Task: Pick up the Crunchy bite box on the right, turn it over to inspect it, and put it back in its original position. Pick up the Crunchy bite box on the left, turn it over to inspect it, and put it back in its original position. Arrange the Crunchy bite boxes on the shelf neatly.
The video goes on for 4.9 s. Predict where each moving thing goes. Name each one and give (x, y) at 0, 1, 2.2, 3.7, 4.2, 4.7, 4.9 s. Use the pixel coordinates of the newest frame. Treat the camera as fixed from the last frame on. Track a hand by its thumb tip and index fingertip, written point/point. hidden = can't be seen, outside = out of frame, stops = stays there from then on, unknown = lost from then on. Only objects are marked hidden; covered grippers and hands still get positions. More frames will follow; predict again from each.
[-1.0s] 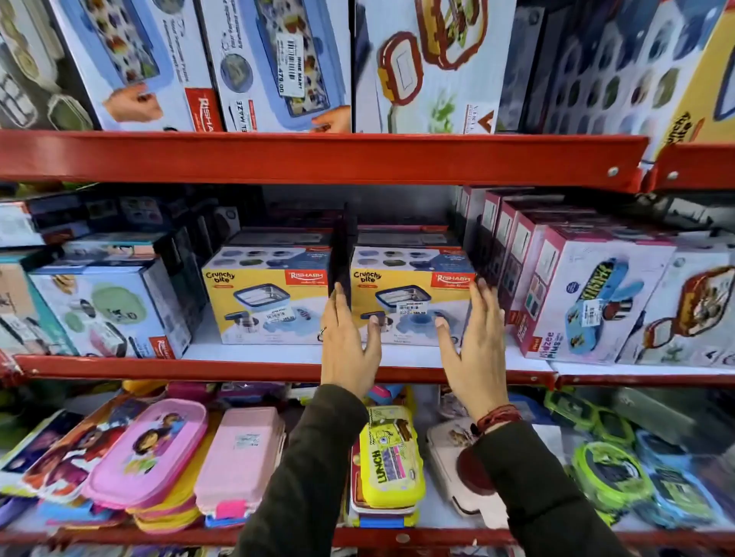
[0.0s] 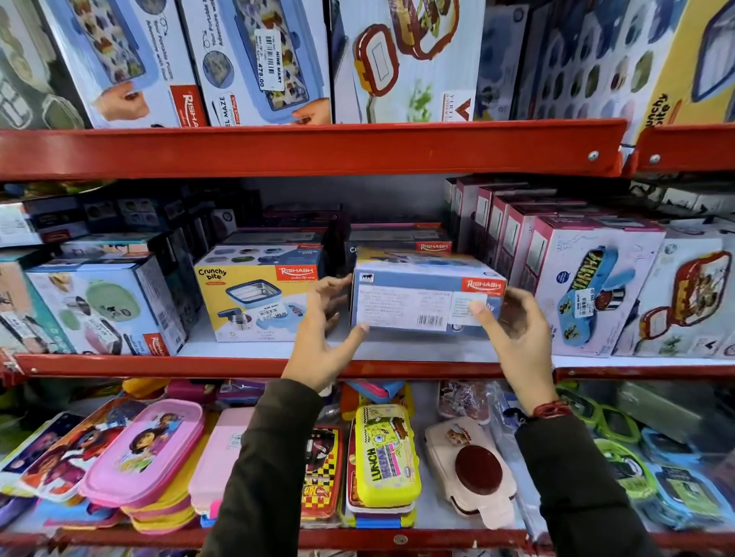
Crunchy bite box: (427, 295) (414, 296) stops
Crunchy bite box: (261, 294) (261, 294) (267, 295) (268, 298) (259, 299) (254, 311) (250, 311)
left hand: (365, 324)/(346, 286) (361, 315)/(348, 275) (230, 331)/(204, 309) (199, 286)/(195, 275) (169, 279)/(189, 274) (169, 303)/(176, 285) (158, 301)/(154, 282)
right hand: (474, 308)/(491, 292) (457, 308)/(471, 286) (301, 327)/(321, 307) (291, 313)/(315, 290) (281, 314)/(310, 289) (283, 333)/(300, 300) (288, 333)/(307, 299)

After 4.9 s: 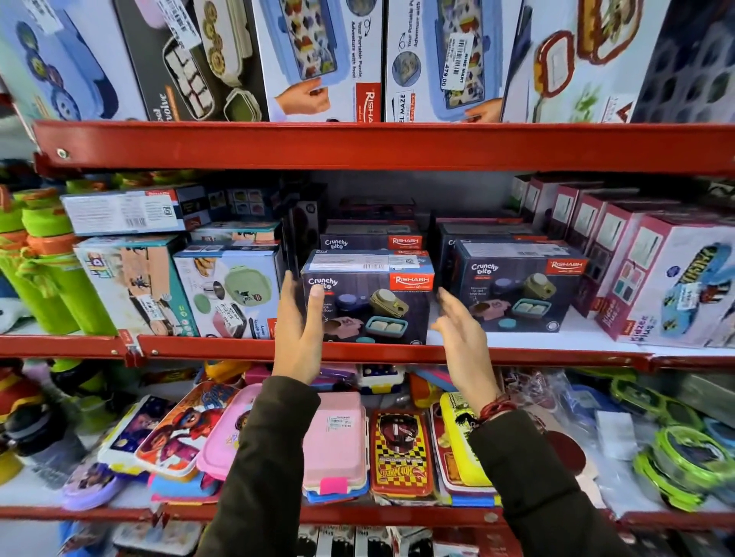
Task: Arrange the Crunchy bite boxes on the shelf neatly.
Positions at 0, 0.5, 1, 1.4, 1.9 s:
Crunchy bite box: (514, 287) (514, 287) (512, 291) (515, 300) (518, 302)
left hand: (318, 286)/(296, 269) (485, 282)/(471, 248) (478, 271)/(455, 270) (485, 283)/(462, 273) (498, 299)/(458, 281)
right hand: (434, 318)/(436, 288) (577, 306)/(575, 273) (580, 300)/(566, 286) (582, 321)/(568, 297) (589, 321)/(582, 298)

